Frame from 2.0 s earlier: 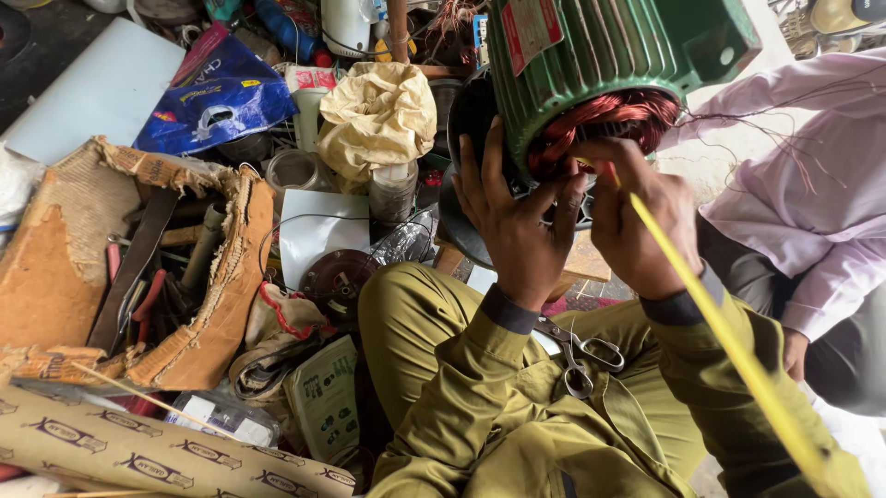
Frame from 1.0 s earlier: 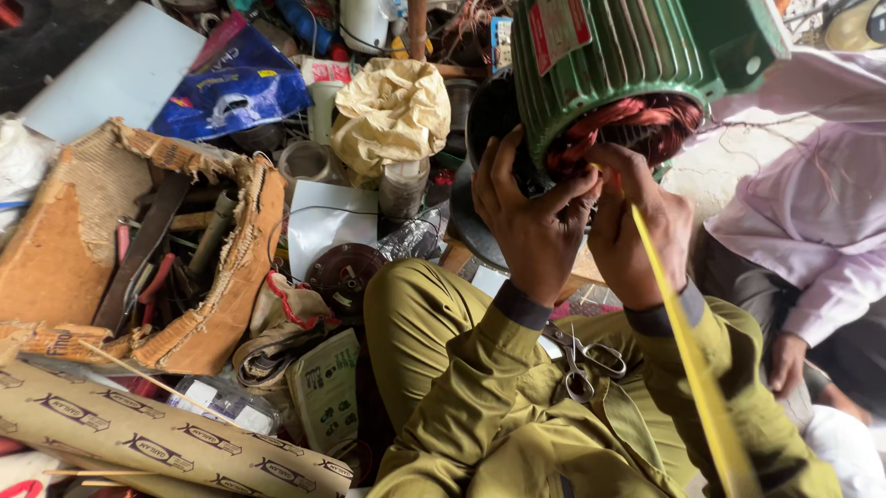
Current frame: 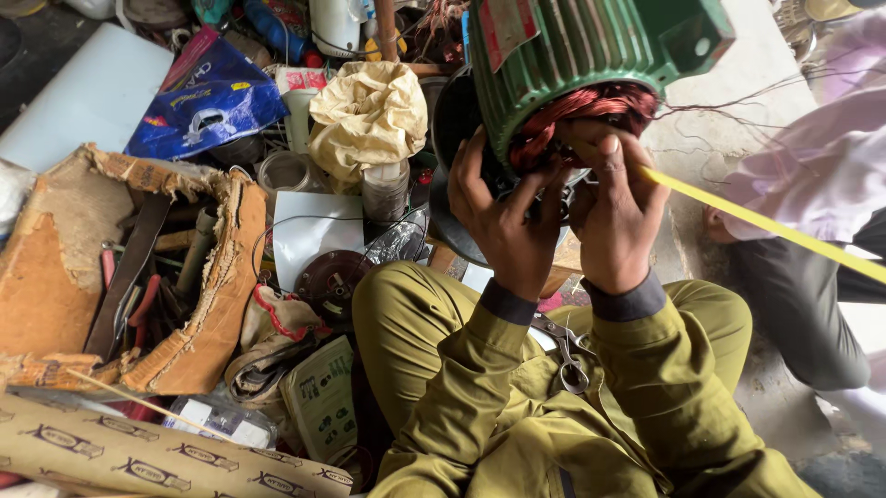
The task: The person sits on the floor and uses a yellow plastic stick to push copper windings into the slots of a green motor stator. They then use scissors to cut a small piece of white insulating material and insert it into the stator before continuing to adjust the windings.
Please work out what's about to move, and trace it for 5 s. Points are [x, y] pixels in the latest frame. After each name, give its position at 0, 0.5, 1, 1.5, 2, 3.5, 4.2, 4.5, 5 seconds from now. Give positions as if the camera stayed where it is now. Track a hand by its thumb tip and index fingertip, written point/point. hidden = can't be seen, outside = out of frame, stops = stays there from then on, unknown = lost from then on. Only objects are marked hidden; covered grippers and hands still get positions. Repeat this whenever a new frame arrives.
yellow plastic stick: [734, 210] [739, 251] [704, 204] [710, 236] [705, 243] [685, 262] [732, 250] [662, 195] [696, 243]
left hand: [566, 173]/[553, 163] [568, 166]/[554, 151] [566, 176]/[559, 160] [564, 175]/[560, 164] [565, 168]/[559, 156] [558, 148]/[449, 115] [568, 148]/[467, 92] [552, 121]/[463, 85] [572, 137]/[467, 89]
right hand: [611, 143]/[582, 137] [616, 159]/[607, 129] [586, 127]/[578, 132] [583, 131]/[576, 123] [577, 144]/[567, 134] [572, 146]/[562, 139] [593, 146]/[583, 129] [561, 118]/[559, 119] [588, 142]/[571, 136]

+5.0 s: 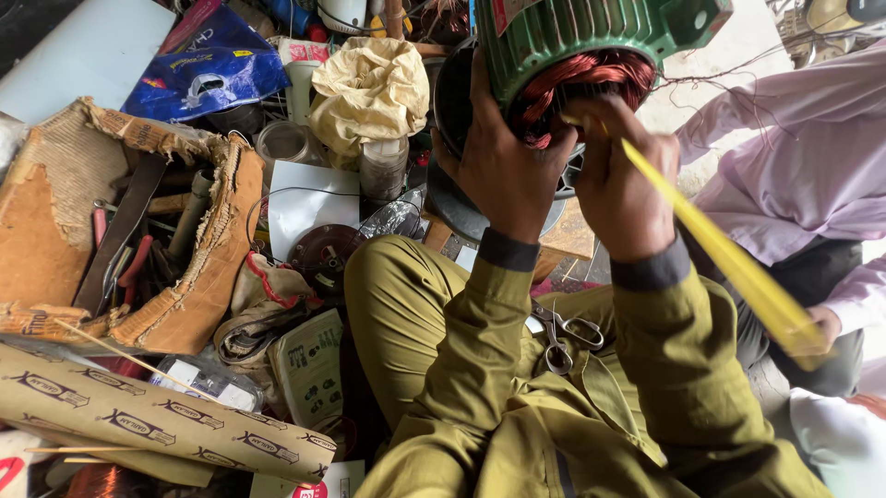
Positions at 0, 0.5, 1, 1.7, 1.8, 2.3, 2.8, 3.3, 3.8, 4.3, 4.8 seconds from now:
yellow plastic stick: [692, 219] [695, 188] [745, 162] [755, 216] [739, 189] [607, 210] [709, 157] [680, 231] [607, 221] [738, 230] [671, 154]
left hand: [577, 112]/[476, 55] [565, 107]/[472, 60] [554, 120]/[477, 54] [555, 117]/[475, 52] [558, 116]/[475, 53] [553, 117]/[475, 51] [552, 120]/[473, 53] [571, 130]/[478, 57] stops
right hand: [593, 116]/[577, 109] [577, 97]/[573, 102] [597, 91]/[583, 90] [609, 102]/[598, 88] [595, 95]/[584, 90] [570, 103]/[567, 92] [581, 92]/[577, 93] [588, 118]/[574, 105] [581, 135]/[567, 117] [609, 117]/[593, 98] [585, 103]/[582, 104]

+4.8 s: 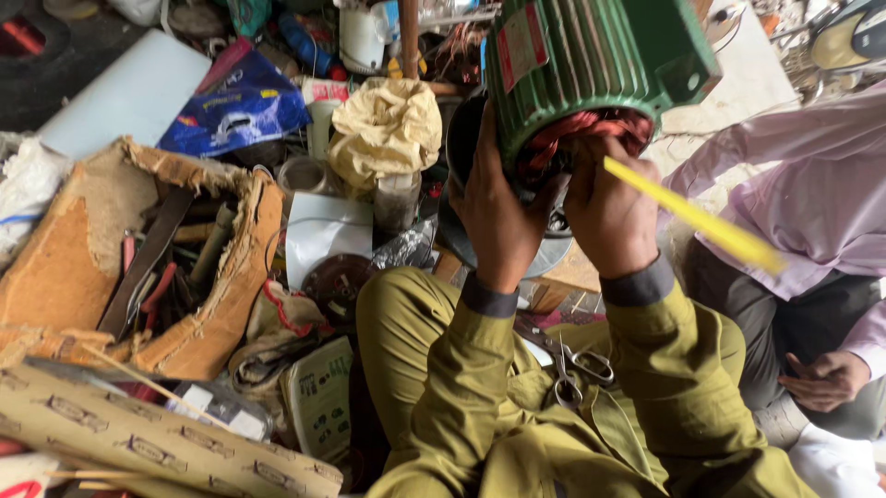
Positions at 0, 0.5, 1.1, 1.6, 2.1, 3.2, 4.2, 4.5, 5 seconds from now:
yellow plastic stick: [664, 198] [727, 288] [732, 274] [745, 288] [661, 264] [682, 284] [715, 300] [641, 283] [636, 297]
left hand: [567, 174]/[486, 107] [554, 179]/[482, 112] [552, 178]/[483, 111] [567, 199]/[526, 168] [555, 180]/[553, 168] [565, 199]/[565, 181] [573, 210]/[569, 181] [570, 211]/[560, 179] [576, 214]/[556, 183]
right hand: [582, 149]/[579, 150] [607, 179]/[594, 156] [601, 182]/[579, 167] [605, 188]/[583, 168] [577, 169]/[572, 150] [588, 181]/[570, 159] [612, 201]/[584, 160] [573, 178]/[564, 158] [576, 185]/[560, 158]

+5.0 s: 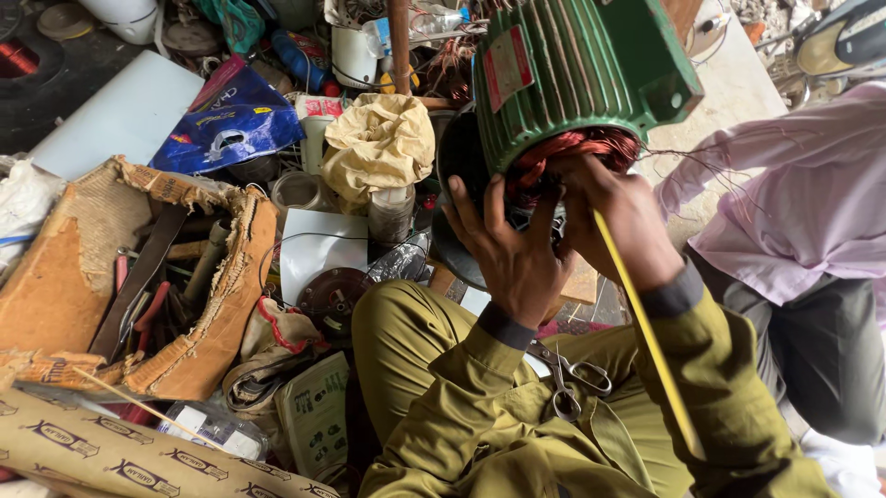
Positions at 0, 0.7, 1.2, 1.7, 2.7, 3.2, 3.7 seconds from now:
yellow plastic stick: [634, 302] [708, 281] [714, 319] [678, 311] [597, 289] [665, 288] [715, 261]
left hand: [571, 219]/[549, 189] [568, 208]/[542, 175] [548, 219]/[552, 188] [544, 205]/[539, 171] [544, 210]/[544, 184] [552, 211]/[552, 190] [561, 210]/[547, 182]
right hand: [569, 191]/[552, 164] [591, 187]/[578, 163] [594, 207]/[573, 187] [580, 209]/[554, 178] [559, 176]/[556, 152] [579, 174]/[563, 154] [587, 180]/[562, 163]

